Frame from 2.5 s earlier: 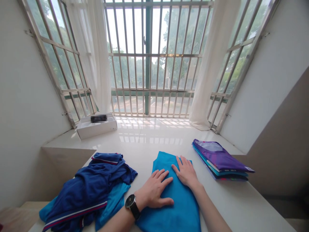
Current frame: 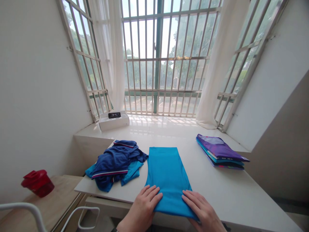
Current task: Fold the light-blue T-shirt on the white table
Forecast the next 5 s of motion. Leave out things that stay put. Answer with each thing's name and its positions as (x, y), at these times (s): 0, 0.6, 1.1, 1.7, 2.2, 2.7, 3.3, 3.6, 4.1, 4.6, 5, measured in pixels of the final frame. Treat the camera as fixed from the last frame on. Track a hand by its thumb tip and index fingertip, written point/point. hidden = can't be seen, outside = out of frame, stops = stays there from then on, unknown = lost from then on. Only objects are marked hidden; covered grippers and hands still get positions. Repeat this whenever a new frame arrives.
light-blue T-shirt: (167, 175) (167, 167) (167, 151) stops
left hand: (151, 209)/(165, 196) (154, 173)/(153, 178) (157, 153)/(155, 157) stops
right hand: (188, 214)/(180, 197) (181, 173)/(182, 177) (178, 152)/(179, 158) stops

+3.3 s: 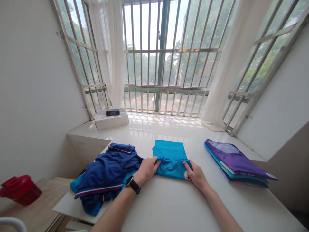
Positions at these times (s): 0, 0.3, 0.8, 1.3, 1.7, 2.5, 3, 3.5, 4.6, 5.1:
right hand: (184, 162)/(187, 169) (184, 162)/(187, 169) (184, 162)/(186, 168) (184, 162)/(186, 168) (184, 163)/(186, 168) (184, 163)/(186, 169) (184, 163)/(187, 169) (183, 165)/(186, 170) (182, 169)/(186, 172) (184, 167)/(191, 174)

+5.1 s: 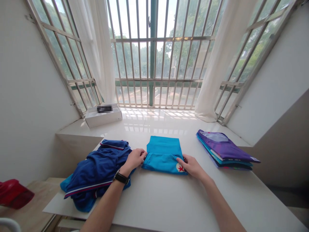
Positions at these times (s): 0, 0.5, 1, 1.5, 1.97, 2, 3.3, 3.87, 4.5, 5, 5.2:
light-blue T-shirt: (165, 155) (165, 155) (165, 155) (165, 156) (165, 156) (165, 156) (166, 159) (168, 160) (170, 161) (170, 170) (170, 170)
left hand: (147, 152)/(147, 158) (148, 158)/(145, 161) (152, 160)/(147, 159) (150, 171)/(145, 166) (147, 171)/(144, 169) (146, 171)/(145, 169) (152, 168)/(145, 171) (151, 169)/(145, 170) (148, 158)/(150, 153) (162, 168)/(159, 158) (164, 175)/(160, 156)
right hand: (176, 158)/(183, 164) (178, 160)/(181, 166) (177, 163)/(180, 165) (178, 166)/(177, 165) (177, 166)/(178, 165) (177, 166)/(178, 165) (179, 166)/(187, 173) (183, 172)/(191, 170) (177, 173)/(181, 180) (171, 169)/(168, 170) (175, 161)/(176, 163)

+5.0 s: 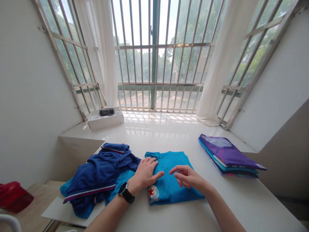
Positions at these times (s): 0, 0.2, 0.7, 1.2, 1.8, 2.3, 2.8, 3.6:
light-blue T-shirt: (171, 176) (171, 176) (172, 175) (171, 182) (170, 184) (172, 180) (173, 184) (173, 183)
left hand: (163, 173)/(160, 163) (165, 181)/(161, 161) (166, 179)/(165, 168) (158, 179)/(162, 167) (160, 177)/(163, 163) (165, 168)/(166, 161) (165, 171)/(168, 160) (158, 167)/(164, 166)
right hand: (172, 175)/(169, 176) (177, 166)/(178, 168) (178, 166)/(179, 169) (175, 172)/(179, 180) (171, 173)/(169, 171) (178, 169)/(181, 174) (170, 169)/(170, 162) (176, 165)/(173, 164)

